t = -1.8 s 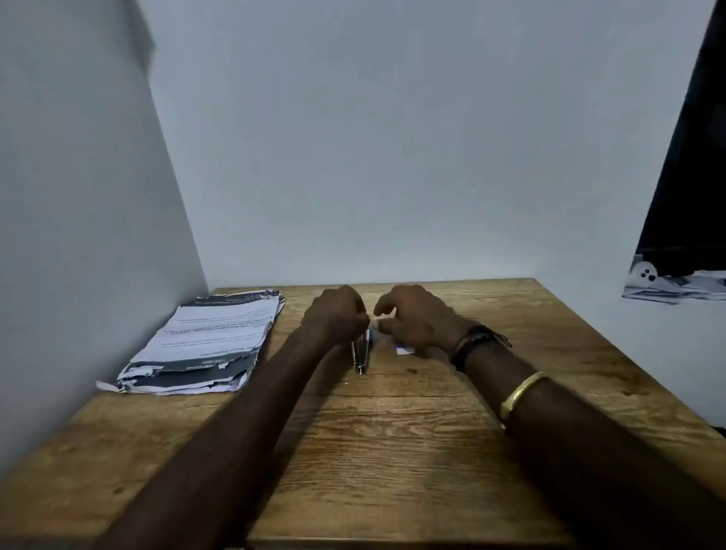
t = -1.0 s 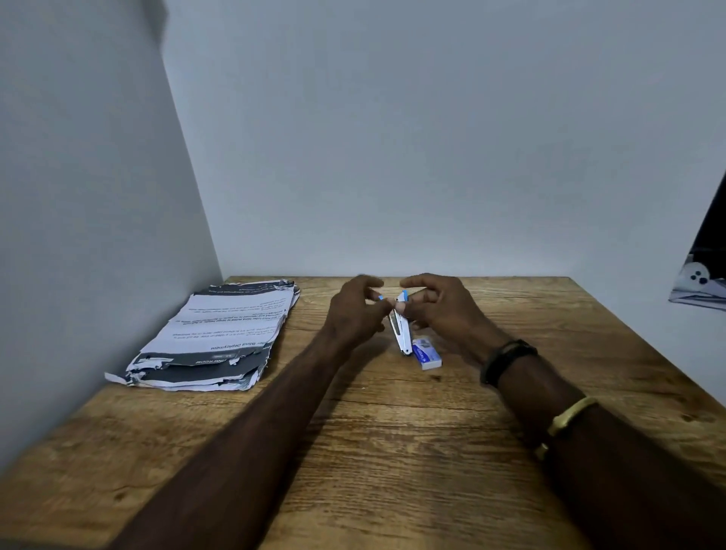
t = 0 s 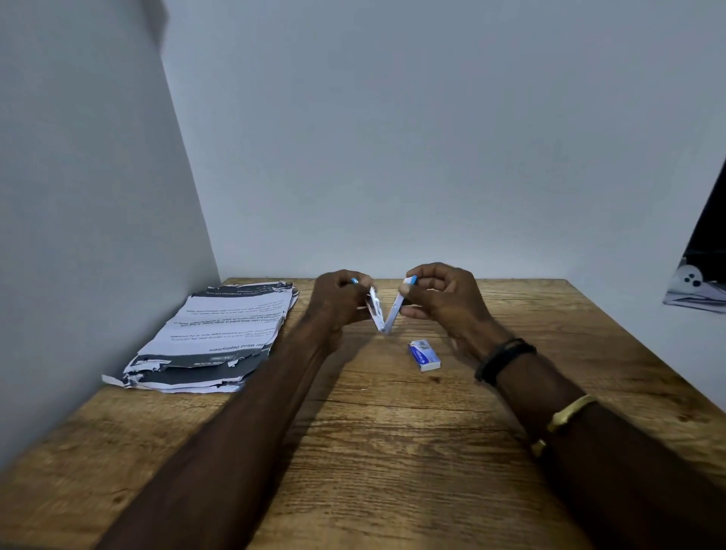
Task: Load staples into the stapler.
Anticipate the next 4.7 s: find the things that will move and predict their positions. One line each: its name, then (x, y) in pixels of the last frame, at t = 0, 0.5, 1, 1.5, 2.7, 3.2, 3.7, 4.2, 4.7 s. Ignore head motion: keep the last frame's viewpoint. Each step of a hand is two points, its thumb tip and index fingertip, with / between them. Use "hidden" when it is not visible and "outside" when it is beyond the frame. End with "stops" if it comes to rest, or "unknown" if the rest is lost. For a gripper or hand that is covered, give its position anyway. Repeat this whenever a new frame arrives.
small metal stapler with blue tips: (385, 311) (381, 303) (370, 317) (387, 337) (418, 312) (409, 302) (399, 302) stops
left hand: (370, 283)/(373, 285) (376, 305)/(378, 300) (365, 293)/(374, 291) (408, 305)/(418, 314) (410, 326)/(398, 311) (403, 313)/(398, 312) (403, 308)/(398, 308) (405, 309)/(404, 306) (403, 309)/(401, 302)
right hand: (399, 290)/(404, 280) (395, 292)/(409, 276) (406, 354)/(393, 324) (418, 293)/(420, 294) (433, 299)/(435, 297) (434, 288)/(426, 287) (440, 303)/(415, 294) (439, 303)/(421, 296) (424, 305)/(413, 298)

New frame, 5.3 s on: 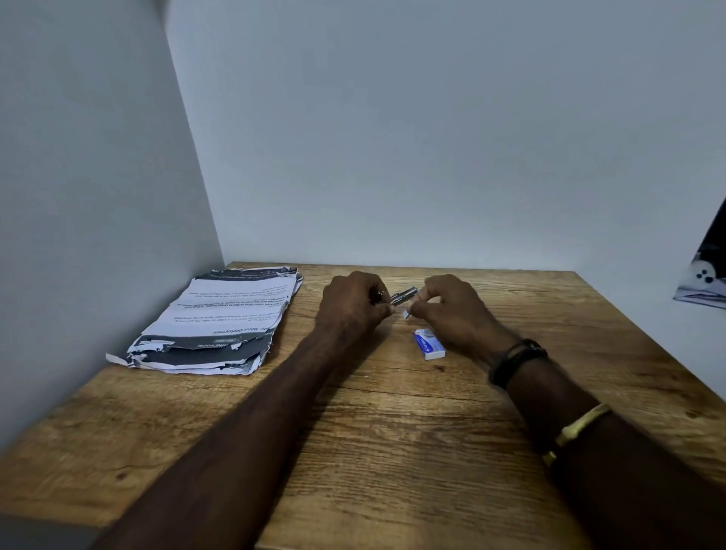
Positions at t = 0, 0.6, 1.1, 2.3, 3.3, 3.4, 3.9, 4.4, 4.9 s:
small metal stapler with blue tips: (397, 298) (402, 313) (384, 318) stops
blue and white staple box: (429, 344) (429, 344) (416, 308) (386, 275) (387, 278) (387, 279) (389, 283) (391, 284) (393, 288)
short strip of staples: (406, 314) (417, 324) stops
left hand: (395, 310)/(387, 305) (393, 327)/(385, 314) (401, 272)/(398, 274) (383, 279)/(376, 280) (384, 280)/(373, 284) (384, 281)/(374, 284) (388, 282)/(370, 274) (391, 287)/(379, 284) (395, 289)/(382, 284)
right hand: (409, 305)/(413, 312) (430, 301)/(433, 310) (409, 317)/(420, 299) (405, 296)/(403, 269) (422, 289)/(410, 280) (420, 291)/(409, 283) (414, 288)/(410, 289) stops

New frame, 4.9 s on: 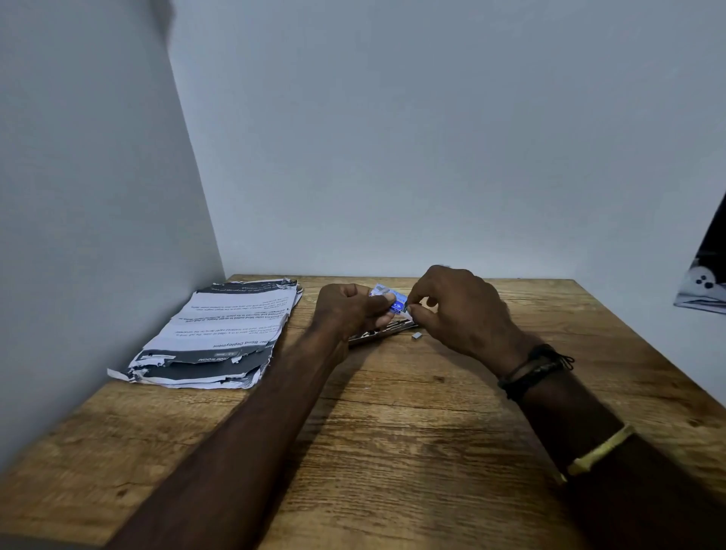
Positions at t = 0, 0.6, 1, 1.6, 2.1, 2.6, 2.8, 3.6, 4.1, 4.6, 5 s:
small metal stapler with blue tips: (383, 331) (383, 331) (383, 331) (383, 331) (383, 331) (383, 331) (383, 331) (383, 331) (383, 331) (392, 330) (399, 329)
blue and white staple box: (391, 299) (393, 302) (390, 300) (381, 294) (382, 296) (383, 299) (381, 298) (387, 297) (395, 303) (412, 312) (440, 335)
short strip of staples: (416, 335) (416, 335) (416, 335) (416, 335) (410, 318) (404, 302) hidden hidden hidden hidden hidden
short strip of staples: hidden (414, 303) (418, 296) (425, 351) stops
left hand: (393, 300)/(381, 296) (395, 302)/(382, 297) (391, 301)/(379, 297) (378, 296)/(365, 295) (378, 297)/(366, 296) (383, 297)/(369, 294) (385, 298)/(371, 296) (384, 296)/(373, 295) (398, 305)/(390, 297) (401, 307)/(390, 299) (403, 317)/(381, 305)
right hand: (410, 304)/(408, 305) (421, 296)/(420, 303) (425, 299)/(422, 295) (427, 345)/(421, 350) (422, 331)/(420, 335) (409, 303)/(405, 300) (403, 304)/(399, 304) (410, 312)/(409, 293) (410, 321)/(412, 305) (409, 327)/(412, 307) (434, 348)/(441, 339)

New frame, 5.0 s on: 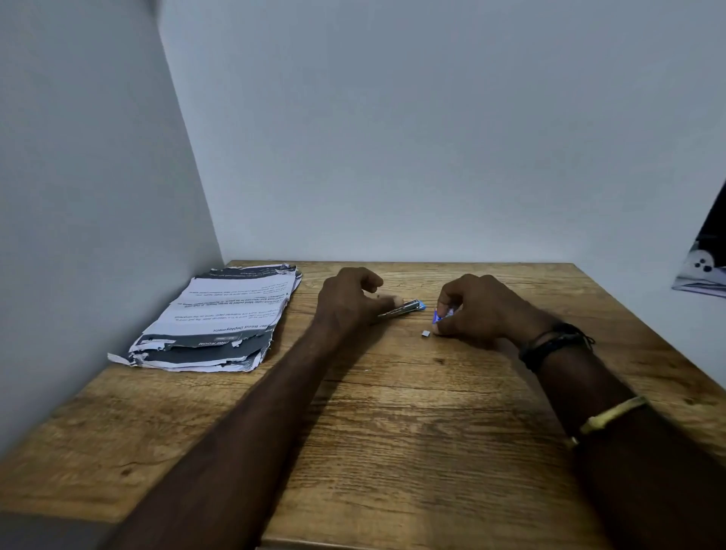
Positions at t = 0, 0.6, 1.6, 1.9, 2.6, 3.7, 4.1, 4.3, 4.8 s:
small metal stapler with blue tips: (399, 310) (398, 306) (402, 295) (401, 296) (402, 291) (412, 288) (415, 292) (411, 296) (391, 307)
short strip of staples: (425, 333) (424, 329) (412, 294) (410, 294) hidden hidden hidden hidden hidden
left hand: (403, 300)/(381, 288) (389, 312)/(380, 305) (406, 296)/(403, 286) (407, 294)/(405, 284) (406, 291)/(401, 283) (405, 287)/(400, 279) (400, 294)/(409, 290) (396, 299)/(399, 283) (389, 301)/(389, 290)
right hand: (434, 331)/(441, 321) (422, 329)/(419, 327) (420, 290)/(418, 289) (419, 290)/(415, 287) (419, 299)/(413, 289) (432, 288)/(428, 284) (431, 292)/(432, 284) (430, 291)/(428, 281) (395, 328)/(393, 302)

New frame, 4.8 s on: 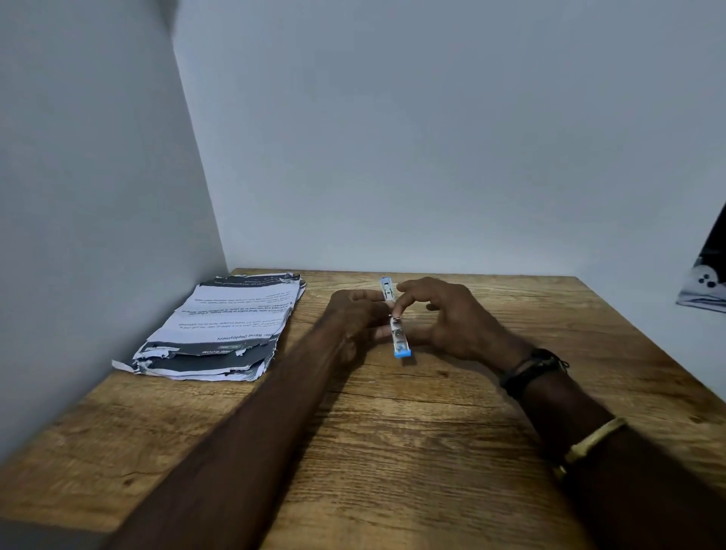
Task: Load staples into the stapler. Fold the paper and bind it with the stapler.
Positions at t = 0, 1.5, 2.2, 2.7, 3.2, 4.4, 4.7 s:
small metal stapler with blue tips: (395, 319) (401, 309) (404, 324) (406, 335) stops
printed paper with dark borders: (221, 322) (221, 322) (221, 322) (216, 324) (220, 313) (366, 262) (404, 287)
left hand: (393, 312)/(393, 302) (402, 314)/(399, 334) (344, 307)/(347, 316) (246, 296)/(259, 289) (236, 290)/(249, 277) (329, 264)/(338, 248) (357, 271)/(356, 263)
right hand: (398, 339)/(396, 314) (407, 323)/(408, 300) (353, 303)/(353, 295) (272, 304)/(298, 295) (273, 293)/(276, 293) (421, 264)/(426, 260) (444, 281)/(465, 244)

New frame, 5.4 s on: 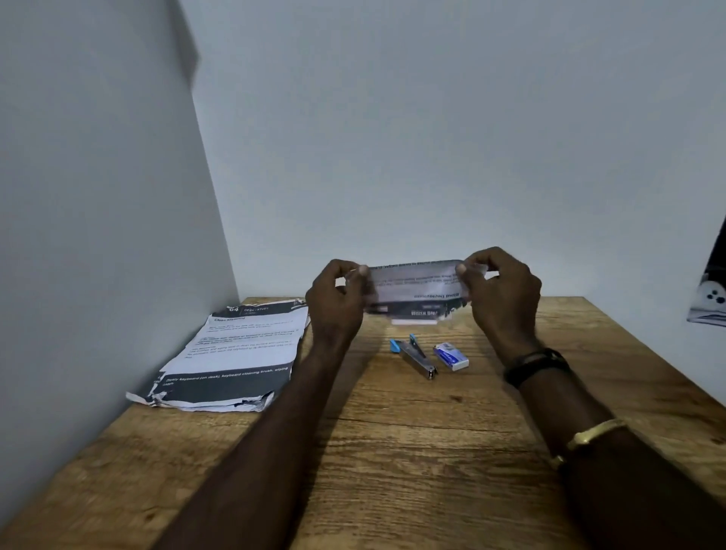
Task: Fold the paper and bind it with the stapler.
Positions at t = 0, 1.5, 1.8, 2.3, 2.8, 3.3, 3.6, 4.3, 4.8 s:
small metal stapler with blue tips: (415, 357) (421, 307) (422, 280) (394, 261) (399, 267) (403, 259) (402, 351) (409, 361) (409, 361)
printed paper with dark borders: (415, 290) (390, 315) (395, 318) (398, 320) (406, 322) (398, 317) (368, 306) (384, 303) (464, 289)
left hand: (361, 265)/(361, 279) (366, 300)/(364, 294) (375, 306)/(369, 300) (376, 301)/(371, 295) (386, 298)/(371, 290) (375, 301)/(354, 289) (340, 295)/(313, 280) (349, 296)/(325, 283) (452, 312)/(418, 278)
right hand: (464, 266)/(468, 268) (422, 296)/(427, 301) (419, 280)/(416, 274) (389, 271)/(388, 250) (392, 277)/(392, 263) (392, 268)/(400, 251) (404, 364)/(404, 357) (420, 313)/(426, 299) (498, 302)/(501, 286)

